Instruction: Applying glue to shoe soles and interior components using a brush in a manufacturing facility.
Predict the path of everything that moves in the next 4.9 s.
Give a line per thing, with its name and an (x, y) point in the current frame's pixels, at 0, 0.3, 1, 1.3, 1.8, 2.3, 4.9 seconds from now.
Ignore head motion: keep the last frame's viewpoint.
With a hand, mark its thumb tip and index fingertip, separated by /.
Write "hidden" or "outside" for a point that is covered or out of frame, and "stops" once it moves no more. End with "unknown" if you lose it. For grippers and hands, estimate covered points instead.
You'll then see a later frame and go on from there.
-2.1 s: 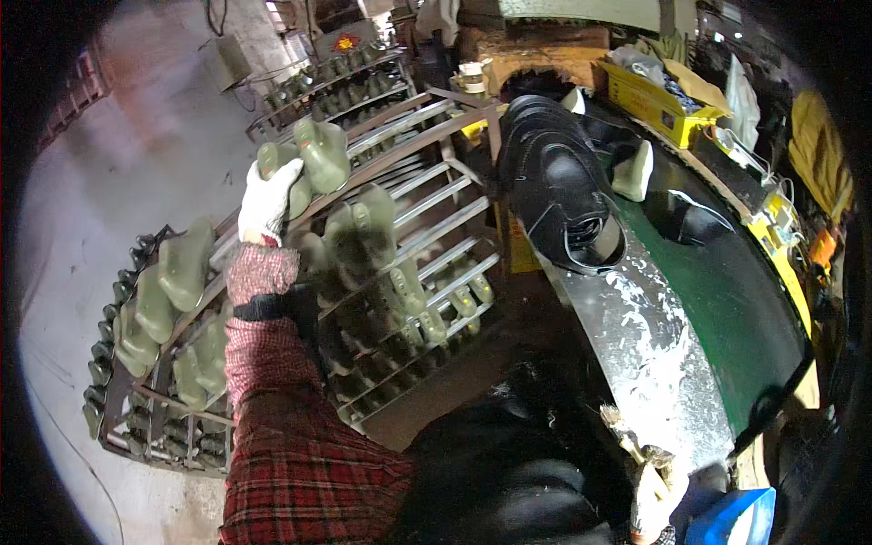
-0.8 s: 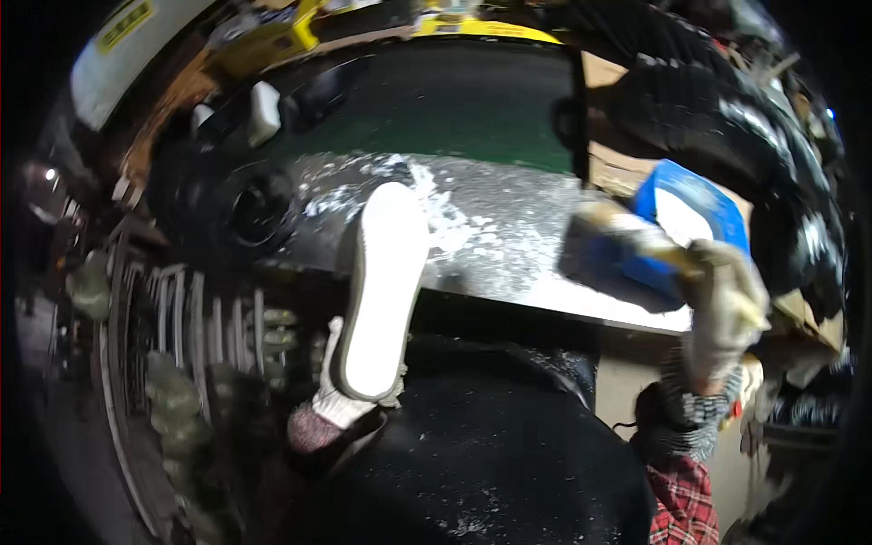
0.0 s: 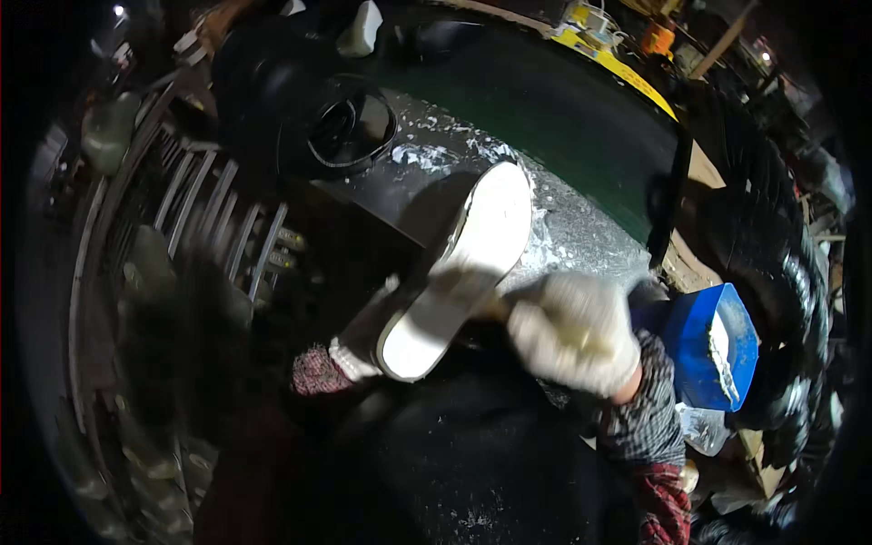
wooden-handled glue brush: (493, 308) (478, 361) (542, 223) (519, 281) (661, 328) (755, 384) (585, 325)
green shoe last with white insole: (458, 270) (457, 258) (435, 275) (445, 171) (409, 25) stops
black shoe upper: (331, 120) (331, 120) (331, 120) (331, 120) (328, 115) (452, 184) (479, 39)
left hand: (382, 274)/(439, 286) (398, 277)/(443, 282) (369, 280)/(412, 296) (378, 180)/(423, 188) (319, 104)/(313, 69) (448, 216)/(451, 207) (95, 143)/(84, 141)
right hand: (515, 316)/(526, 305) (517, 361)/(518, 343) (566, 258)/(557, 235) (535, 330)/(538, 300) (667, 366)/(676, 346) (763, 402)/(760, 400) (608, 339)/(605, 327)

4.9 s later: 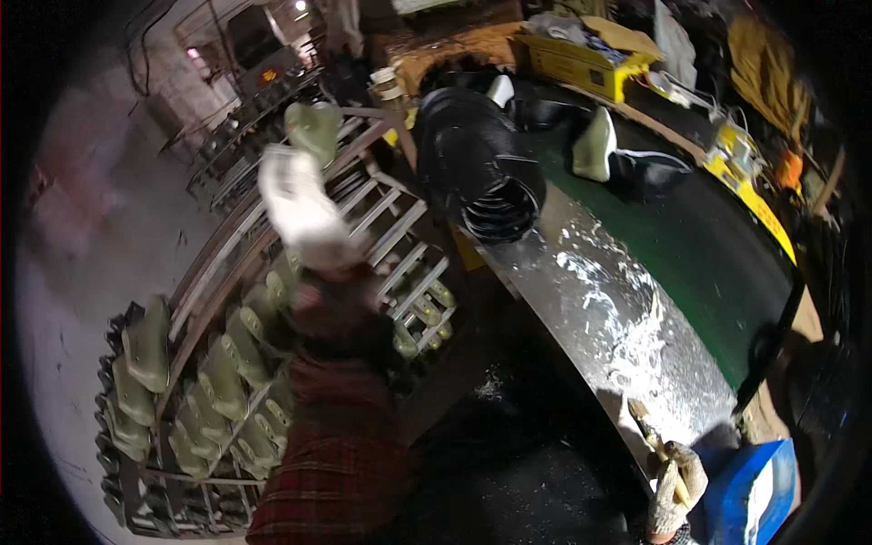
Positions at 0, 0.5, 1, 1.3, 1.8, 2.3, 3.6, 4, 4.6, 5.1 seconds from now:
wooden-handled glue brush: (657, 446) (644, 447) (770, 511) hidden (652, 398) (604, 414) (671, 341) (570, 404) (674, 426) (760, 491)
green shoe last with white insole: (313, 131) (310, 113) (587, 349) (566, 366) (555, 370) (574, 373) (566, 369) (580, 314) (614, 169) (614, 169)
black shoe upper: (488, 180) (488, 180) (488, 180) (488, 180) (488, 180) (488, 180) (488, 180) (488, 180) (484, 185) (461, 163)
left hand: (311, 151)/(295, 140) (271, 126)/(297, 112) (511, 313)/(555, 367) (507, 372)/(542, 408) (502, 369)/(532, 397) (510, 367)/(540, 384) (502, 363)/(536, 380) (531, 338)/(548, 321) (475, 196)/(457, 155) (430, 161)/(428, 125)

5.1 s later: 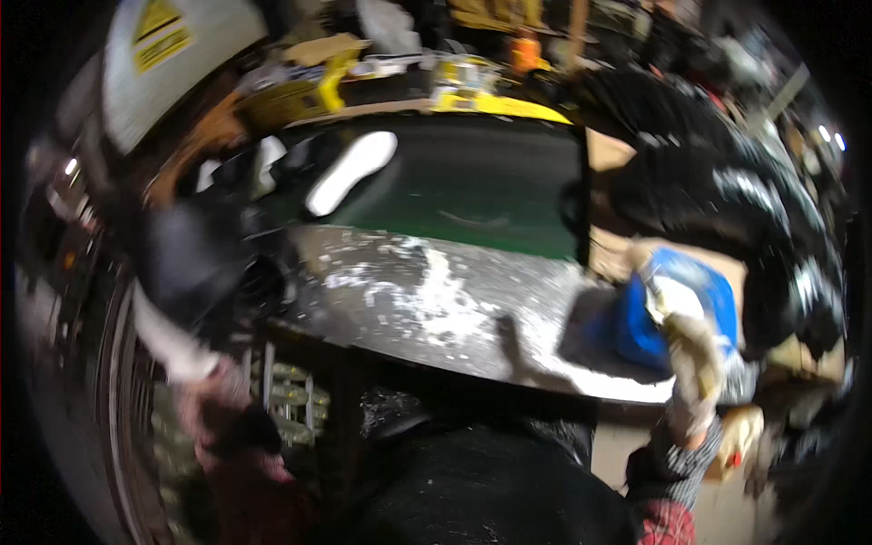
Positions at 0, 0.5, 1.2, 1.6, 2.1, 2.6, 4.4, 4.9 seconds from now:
wooden-handled glue brush: (670, 311) (735, 343) (525, 298) (330, 366) (503, 222) (520, 325) (452, 363) (467, 378)
black shoe upper: (195, 266) (358, 299) (365, 323) (413, 284) (428, 327) (404, 304) (314, 178) (314, 178)
left hand: (175, 280)/(162, 251) (366, 322)/(373, 309) (390, 347)/(396, 326) (417, 343)/(424, 319) (443, 335)/(450, 310) (354, 307)/(369, 293) (112, 480)/(96, 479) unknown
right hand: (675, 344)/(678, 321) (743, 349)/(744, 343) (558, 292)/(548, 287) (348, 386)/(333, 342) (522, 239)/(516, 223) (536, 343)/(531, 332) (480, 369)/(478, 354) (497, 374)/(494, 373)

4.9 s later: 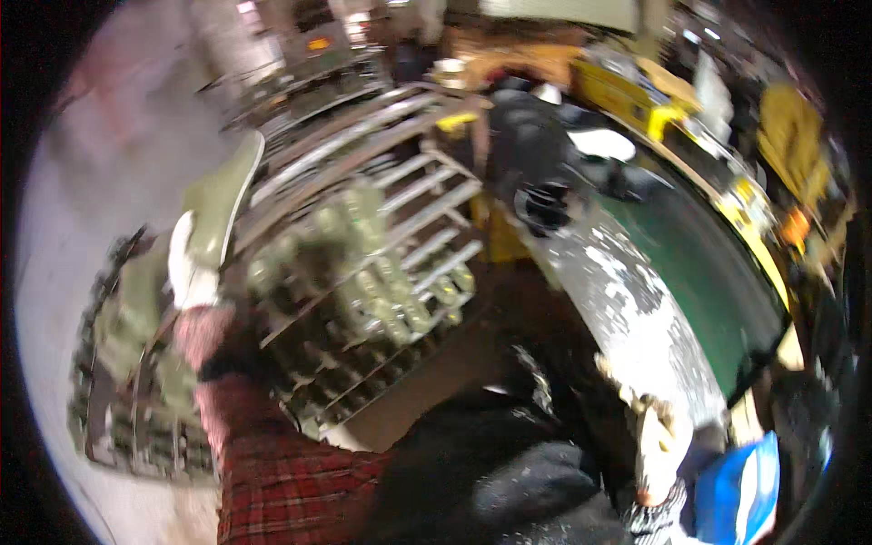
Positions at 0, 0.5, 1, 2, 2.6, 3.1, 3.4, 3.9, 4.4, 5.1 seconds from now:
wooden-handled glue brush: (629, 396) (763, 508) (674, 381) (593, 388) (700, 339) (660, 317) (635, 280) (694, 415) (704, 463) (745, 533)
green shoe last with white insole: (222, 202) (610, 306) (582, 338) (585, 345) (571, 355) (573, 347) (609, 264) (609, 156) stops
black shoe upper: (538, 177) (538, 177) (538, 177) (538, 177) (538, 177) (538, 177) (538, 177) (538, 177) (552, 172) (596, 260)
left hand: (187, 217)/(202, 210) (557, 265)/(585, 289) (539, 331)/(567, 357) (545, 320)/(578, 342) (521, 333)/(546, 362) (521, 314)/(555, 331) (591, 243)/(604, 261) (539, 189)/(528, 154) (550, 194)/(555, 167) (578, 278)/(580, 289)
right hand: (650, 411)/(646, 410) (776, 503)/(769, 511) (703, 395)/(705, 384) (627, 377)/(618, 372) (714, 356)/(712, 345) (657, 339)/(660, 318) (636, 321)/(638, 294) (701, 428)/(703, 425) (702, 484)/(712, 471) (749, 542)/(749, 540)

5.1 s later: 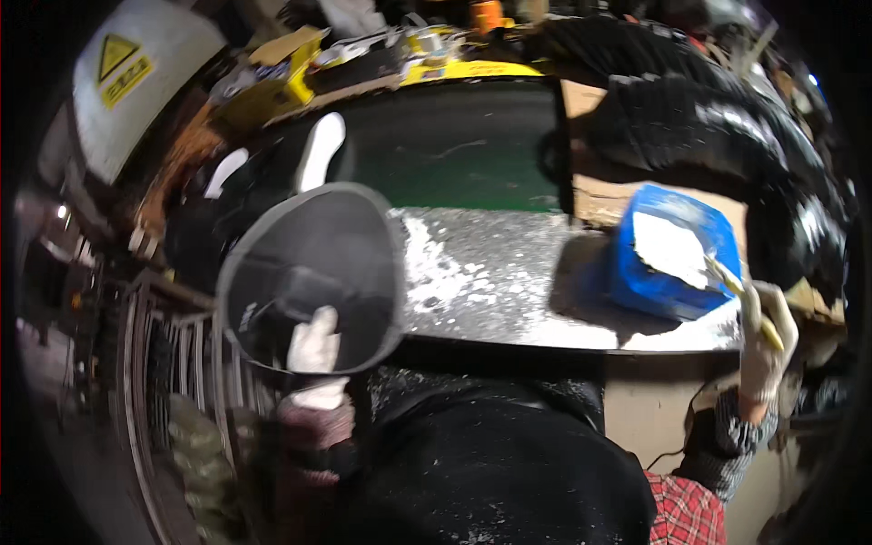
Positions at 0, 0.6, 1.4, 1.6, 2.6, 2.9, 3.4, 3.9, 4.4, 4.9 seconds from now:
wooden-handled glue brush: (736, 286) (483, 285) (455, 335) (490, 365) (502, 309) (441, 337) (412, 378) (419, 392) (465, 361) (459, 339)
green shoe last with white insole: hidden hidden hidden hidden hidden outside outside outside (113, 397) (117, 310)
green shoe last with white insole: hidden hidden hidden hidden hidden hidden hidden outside (119, 442) (111, 358)
green shoe last with white insole: hidden hidden hidden hidden hidden hidden hidden hidden (114, 478) (88, 394)
black shoe upper: (313, 279) (340, 298) (360, 257) (384, 272) (301, 167) stops
left hand: (317, 310)/(330, 312) (372, 332)/(382, 324) (340, 287)/(353, 273) (348, 301)/(361, 287) (320, 209)/(330, 194) (130, 478)/(117, 476) unknown
right hand: (751, 288)/(750, 284) (512, 260)/(506, 255) (477, 344)/(464, 340) (536, 365)/(517, 346) (521, 324)/(523, 306) (458, 342)/(465, 322) (428, 373)/(425, 363) (439, 392)/(433, 382) (485, 359)/(479, 350) (477, 346)/(479, 323)

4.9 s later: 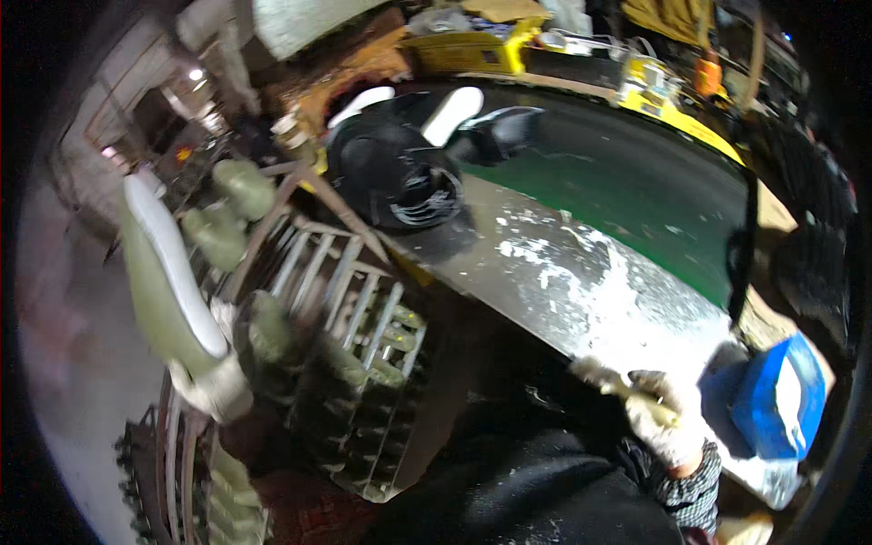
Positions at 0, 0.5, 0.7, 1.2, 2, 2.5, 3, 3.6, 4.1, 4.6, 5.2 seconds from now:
wooden-handled glue brush: (621, 390) (806, 402) (809, 433) (614, 276) (544, 395) (608, 337) (572, 311) (650, 373) (831, 398) (787, 450) (688, 358)
green shoe last with white insole: (169, 279) (536, 302) (515, 338) (520, 345) (545, 329) (534, 341) (509, 315) (506, 120) stops
black shoe upper: (398, 174) (398, 174) (398, 174) (398, 174) (398, 174) (398, 174) (398, 174) (388, 174) (388, 202) (556, 316) (543, 313)
left hand: (179, 357)/(185, 307) (459, 329)/(502, 325) (460, 363)/(515, 384) (460, 363)/(506, 373) (485, 351)/(524, 376) (471, 355)/(509, 363) (451, 327)/(489, 330) (393, 188)/(371, 159) (417, 243)/(418, 221) (551, 339)/(550, 350) (566, 325)/(567, 343)
right hand: (635, 404)/(643, 384) (821, 391)/(816, 399) unknown

